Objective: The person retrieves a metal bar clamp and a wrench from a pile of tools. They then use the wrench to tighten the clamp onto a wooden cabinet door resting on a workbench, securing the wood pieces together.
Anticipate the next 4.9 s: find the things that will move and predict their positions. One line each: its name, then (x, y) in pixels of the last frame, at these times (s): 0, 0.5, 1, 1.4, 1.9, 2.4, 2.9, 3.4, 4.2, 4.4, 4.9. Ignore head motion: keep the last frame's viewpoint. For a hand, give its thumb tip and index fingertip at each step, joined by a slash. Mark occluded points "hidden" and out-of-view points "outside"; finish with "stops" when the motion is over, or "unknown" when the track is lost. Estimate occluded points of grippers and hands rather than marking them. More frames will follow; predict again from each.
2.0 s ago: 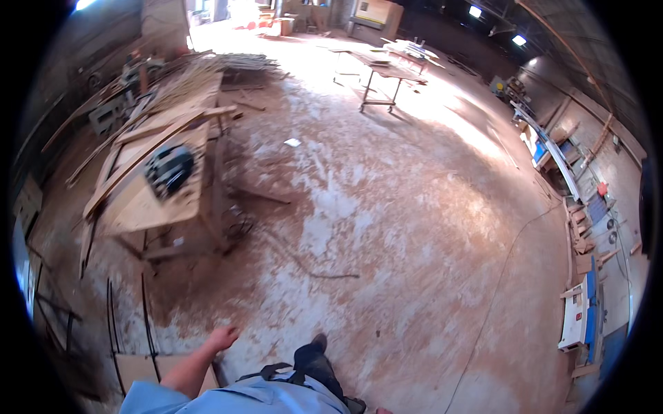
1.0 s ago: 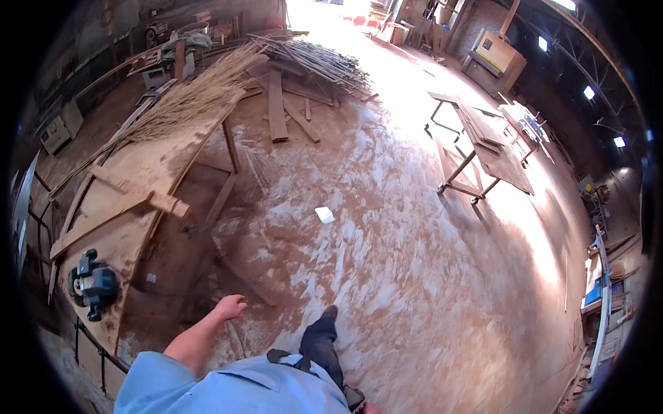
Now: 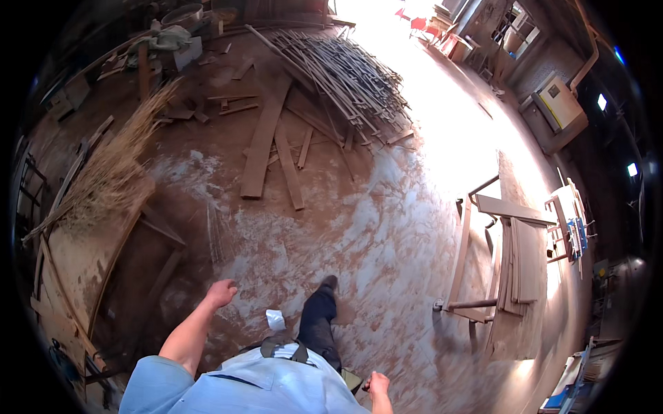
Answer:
pair of long metal bar clamps: hidden hidden hidden hidden hidden (363, 75) (363, 74) (361, 72) (377, 74) (378, 87) (366, 98)
left hand: (236, 292)/(234, 285) (262, 277)/(256, 277) (308, 164)/(299, 166) (336, 211)/(329, 217) (355, 158)/(346, 161) (430, 182)/(425, 190) (443, 176)/(440, 183) (434, 170)/(432, 179) (385, 104)/(384, 106) (394, 117)/(391, 122) (421, 132)/(421, 134)
right hand: (375, 371)/(371, 376) (406, 215)/(404, 220) (401, 168)/(402, 170) (395, 143)/(395, 146) (424, 134)/(424, 138) (385, 102)/(386, 104) (374, 97)/(378, 101) (368, 94)/(370, 97) (390, 106)/(390, 108) (383, 96)/(382, 93) (379, 96)/(381, 97)

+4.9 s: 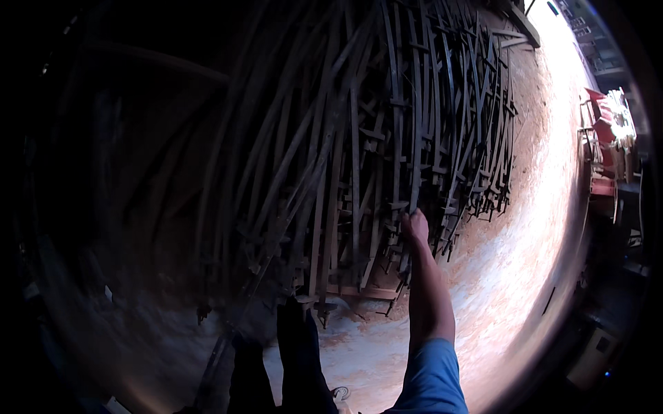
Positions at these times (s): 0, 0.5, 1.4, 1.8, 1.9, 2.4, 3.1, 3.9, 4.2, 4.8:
pair of long metal bar clamps: (275, 243) (128, 374) (56, 350) (83, 364) (88, 366) (96, 368) (51, 331) (32, 285) hidden hidden
long metal bar clamp with crank: (417, 124) (329, 137) (30, 263) hidden hidden hidden hidden hidden hidden hidden
left hand: outside outside (112, 397)/(117, 398) (121, 396)/(125, 397) (121, 394)/(125, 395) (113, 378)/(117, 380) (58, 330)/(60, 331) (41, 295)/(42, 297) (31, 281)/(33, 282) unknown
right hand: (405, 214)/(413, 217) (410, 330)/(418, 338) unknown

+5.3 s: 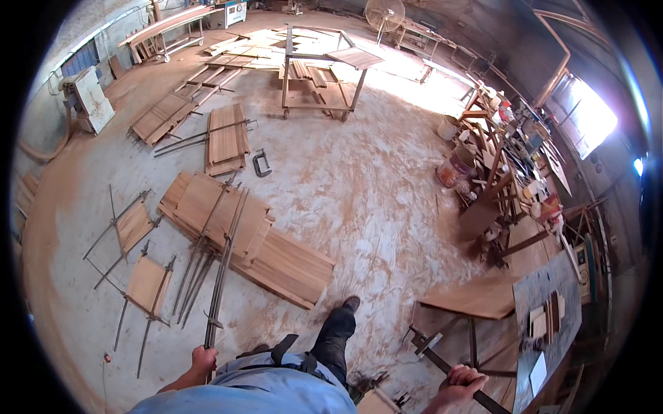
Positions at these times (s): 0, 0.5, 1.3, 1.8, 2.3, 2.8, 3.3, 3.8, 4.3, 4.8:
pair of long metal bar clamps: (219, 285) (283, 207) (300, 101) (290, 71) (281, 64) (292, 67) hidden hidden hidden hidden
long metal bar clamp with crank: (479, 395) (529, 224) (474, 82) (420, 60) (379, 64) (368, 61) (361, 62) (400, 62) (404, 52) (414, 52)
left hand: (216, 352)/(214, 355) (292, 278)/(290, 281) (309, 112)/(309, 117) (296, 77)/(295, 79) (287, 71)/(284, 75) (296, 70)/(288, 72) (317, 55)/(307, 53) (396, 51)/(397, 53) (407, 50)/(406, 51) (417, 61)/(415, 62)
right hand: (490, 375)/(469, 382) (509, 212)/(501, 225) (445, 120)/(444, 124) (416, 94)/(417, 96) (393, 77)/(396, 81) (392, 77)/(395, 80) (389, 76)/(393, 80) (407, 75)/(411, 78) (451, 95)/(452, 98) (470, 113)/(469, 114)

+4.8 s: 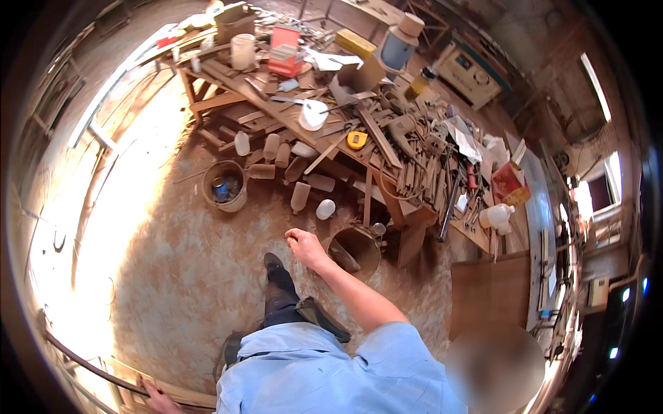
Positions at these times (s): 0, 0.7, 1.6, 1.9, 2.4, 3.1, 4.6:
long metal bar clamp with crank: (114, 380) (126, 241) (189, 272) (214, 271) (227, 270) (237, 274) (234, 343)
dark metal ring wrench: hidden hidden hidden hidden (395, 163) (354, 184) (217, 283)
left hand: (142, 378)/(137, 372) (157, 291)/(158, 288) (228, 331)/(225, 329) (242, 334)/(240, 332) (255, 331)/(252, 329) (256, 327)/(258, 335) (276, 390)/(275, 390)
right hand: (293, 240)/(291, 236) (373, 238)/(371, 246) (383, 142)/(384, 149) (388, 155)/(388, 156) (389, 160)/(387, 161) (359, 203)/(354, 205) (221, 266)/(231, 268)

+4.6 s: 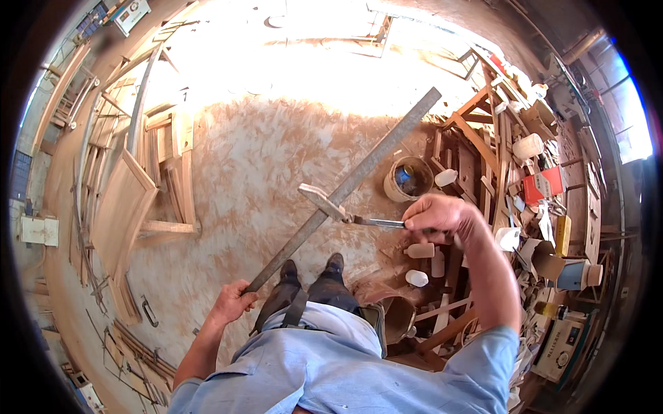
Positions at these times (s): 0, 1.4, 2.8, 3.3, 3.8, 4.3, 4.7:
long metal bar clamp with crank: (295, 243) (220, 267) (137, 220) (121, 233) (87, 229) (84, 220) (105, 196)
dark metal ring wrench: (385, 224) (170, 227) (121, 204) (87, 189) (89, 243) (167, 248) (177, 242)
left hand: (257, 295)/(255, 293) (213, 312)/(213, 315) (156, 277)/(162, 281) (141, 290)/(145, 290) (107, 261)/(109, 260) (69, 190)/(74, 193) (84, 168)/(88, 169)
right hand: (407, 225)/(405, 234) (162, 218)/(178, 206) (122, 214)/(123, 215) (81, 195)/(88, 193) (89, 250)/(88, 249) (161, 254)/(168, 258) (168, 244)/(173, 248)

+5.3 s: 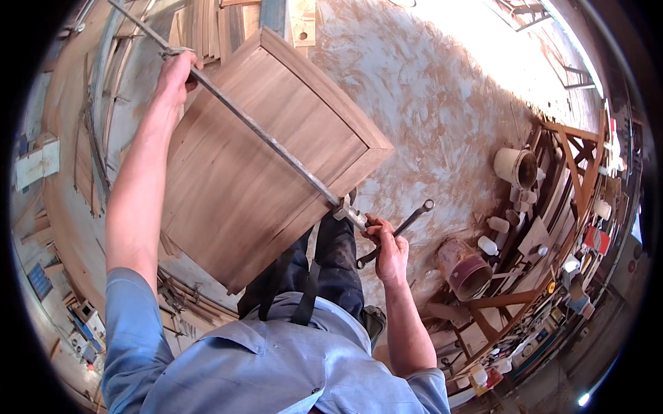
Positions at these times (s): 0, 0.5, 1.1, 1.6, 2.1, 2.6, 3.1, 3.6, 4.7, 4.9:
long metal bar clamp with crank: (238, 114) (255, 127) (250, 130) (249, 127) (250, 130) (246, 129) (250, 128) (249, 128) (228, 107) (236, 108)
dark metal ring wrench: (395, 235) (421, 260) (418, 240) (430, 236) (422, 242) (405, 258) (428, 245) (343, 246) (392, 231) (391, 232)
left hand: (195, 58)/(194, 65) (192, 60)/(195, 64) (190, 65)/(191, 70) (188, 65)/(189, 69) (186, 66)/(187, 69) (183, 67)/(186, 71) (186, 64)/(187, 68) (187, 65)/(187, 69) (181, 68)/(178, 60) (202, 87)/(202, 74)
right hand: (385, 225)/(368, 231) (421, 244)/(406, 245) (412, 234)/(402, 223) (422, 232)/(412, 231) (416, 238)/(406, 226) (404, 248)/(391, 238) (408, 244)/(401, 231) (363, 243)/(351, 218) (381, 227)/(373, 224) (381, 225)/(373, 223)

